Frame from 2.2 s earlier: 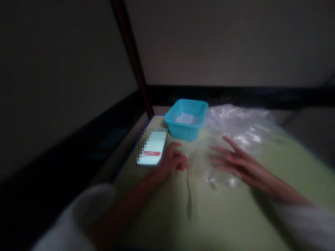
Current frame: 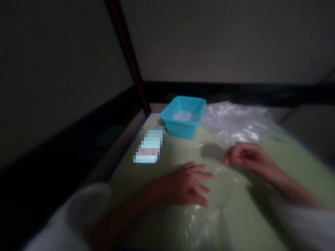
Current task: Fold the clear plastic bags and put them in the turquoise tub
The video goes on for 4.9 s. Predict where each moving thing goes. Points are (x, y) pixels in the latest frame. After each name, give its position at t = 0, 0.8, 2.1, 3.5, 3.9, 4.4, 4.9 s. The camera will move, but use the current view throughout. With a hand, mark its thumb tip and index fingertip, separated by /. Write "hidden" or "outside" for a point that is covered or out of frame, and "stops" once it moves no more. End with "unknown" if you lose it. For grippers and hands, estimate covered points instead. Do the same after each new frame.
clear plastic bag: (209, 192) (204, 194) (204, 194) (214, 186) (205, 183) (205, 189) (205, 191)
left hand: (207, 208)/(212, 199) (198, 178)/(192, 154) (213, 236)/(200, 176) (189, 147)/(206, 162) (188, 153)/(187, 147) (196, 171)/(200, 172) (202, 186)/(208, 187)
right hand: (232, 160)/(234, 163) (209, 176)/(210, 154) (222, 184)/(214, 159) (228, 160)/(222, 150) (226, 156)/(221, 144) (214, 197)/(218, 197) (218, 210)/(226, 216)

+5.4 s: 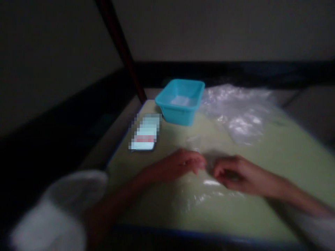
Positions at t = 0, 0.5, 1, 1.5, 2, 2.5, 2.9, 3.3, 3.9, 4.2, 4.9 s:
clear plastic bag: (203, 176) (202, 176) (211, 185) (210, 178) (202, 178) (203, 177) stops
left hand: (202, 165)/(205, 171) (202, 161)/(208, 167) (184, 135)/(206, 174) (178, 133)/(191, 156) (170, 133)/(173, 143) (200, 175)/(200, 156) (174, 139)/(177, 129) (191, 153)/(196, 146) (199, 165)/(202, 156) (194, 159)/(199, 149) (202, 172)/(204, 147)
right hand: (220, 183)/(218, 186) (218, 194)/(216, 199) unknown

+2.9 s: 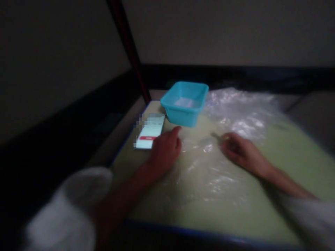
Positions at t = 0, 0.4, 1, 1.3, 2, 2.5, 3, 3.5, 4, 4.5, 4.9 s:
clear plastic bag: (204, 176) (204, 175) (204, 175) (204, 175) (204, 175) (204, 175) (202, 171) (200, 171) (196, 165) (203, 165) (199, 165)
left hand: (177, 140)/(181, 130) (194, 153)/(199, 147) (201, 166)/(204, 156) (196, 159)/(202, 150) (204, 172)/(207, 148) (204, 172)/(205, 148) (201, 157)/(201, 141) (200, 161)/(204, 165) (190, 139)/(192, 140) (209, 183)/(208, 153) (185, 146)/(187, 134)
right hand: (224, 150)/(222, 142) (225, 150)/(219, 140) (224, 161)/(211, 147) (237, 155)/(222, 143) (211, 178)/(207, 146) (223, 178)/(220, 146) (219, 176)/(210, 168) (191, 204)/(195, 209) (203, 165)/(202, 167) (218, 154)/(217, 159) (233, 165)/(219, 159)

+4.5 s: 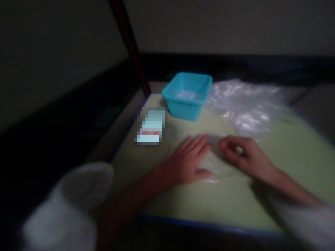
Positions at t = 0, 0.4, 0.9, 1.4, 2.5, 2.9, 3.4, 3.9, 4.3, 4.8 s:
clear plastic bag: (207, 159) (203, 159) (206, 170) (208, 172) (206, 171) (206, 171) (206, 171) (206, 171) (208, 172) (208, 166)
left hand: (212, 177)/(211, 147) (188, 140)/(189, 128) (196, 147)/(200, 134) (223, 199)/(221, 161) (205, 164)/(203, 141) (205, 164)/(202, 141) (206, 170)/(209, 144) (207, 173)/(210, 146) (189, 156)/(189, 159) (188, 155)/(190, 158)
right hand: (223, 148)/(221, 153) (237, 159)/(223, 153) (232, 203)/(211, 190) (238, 152)/(225, 150) (215, 179)/(208, 149) (216, 201)/(207, 161) (221, 206)/(209, 162) (244, 233)/(216, 196) (242, 225)/(247, 230) (241, 219)/(251, 228)

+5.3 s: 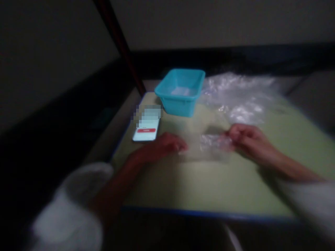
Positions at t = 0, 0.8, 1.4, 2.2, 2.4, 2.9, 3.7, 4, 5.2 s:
clear plastic bag: (203, 141) (203, 134) (202, 134) (202, 138) (201, 138) (202, 138) (201, 140) (202, 140) (199, 140)
left hand: (185, 147)/(187, 153) (186, 133)/(183, 137) (184, 143)/(181, 131) (185, 147)/(182, 133) (183, 143)/(180, 131) (183, 145)/(184, 129) (184, 146)/(185, 130) (185, 145)/(184, 130) (189, 149)/(189, 128)
right hand: (228, 136)/(232, 141) (220, 138)/(225, 140) (220, 140)/(225, 130) (220, 140)/(224, 130) (221, 139)/(224, 128) (221, 139)/(222, 130) (218, 143)/(219, 129) (220, 140)/(224, 125) (214, 153)/(207, 131)

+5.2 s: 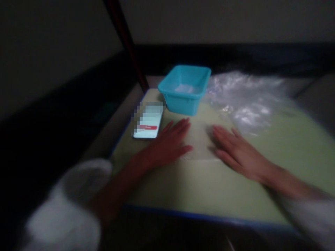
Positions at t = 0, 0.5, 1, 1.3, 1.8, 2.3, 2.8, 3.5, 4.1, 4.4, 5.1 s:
clear plastic bag: (202, 141) (202, 141) (202, 141) (202, 141) (204, 142) (208, 139) (214, 144) (210, 154) (208, 152) (208, 152) (212, 158)
left hand: (190, 149)/(191, 127) (186, 148)/(187, 130) (189, 150)/(191, 131) (190, 155)/(192, 133) (193, 164)/(198, 147) (193, 163)/(199, 143) (192, 146)/(196, 149) (198, 159)/(202, 148) (179, 128)/(174, 118) (180, 131)/(180, 124) (205, 173)/(206, 141)
right hand: (216, 154)/(210, 131) (214, 158)/(208, 136) (214, 157)/(210, 136) (214, 159)/(211, 134) (232, 158)/(229, 161) (238, 149)/(231, 147) (241, 142)/(239, 146) (229, 138)/(231, 144) (240, 156)/(251, 163) (235, 161)/(235, 165) (225, 170)/(219, 133)

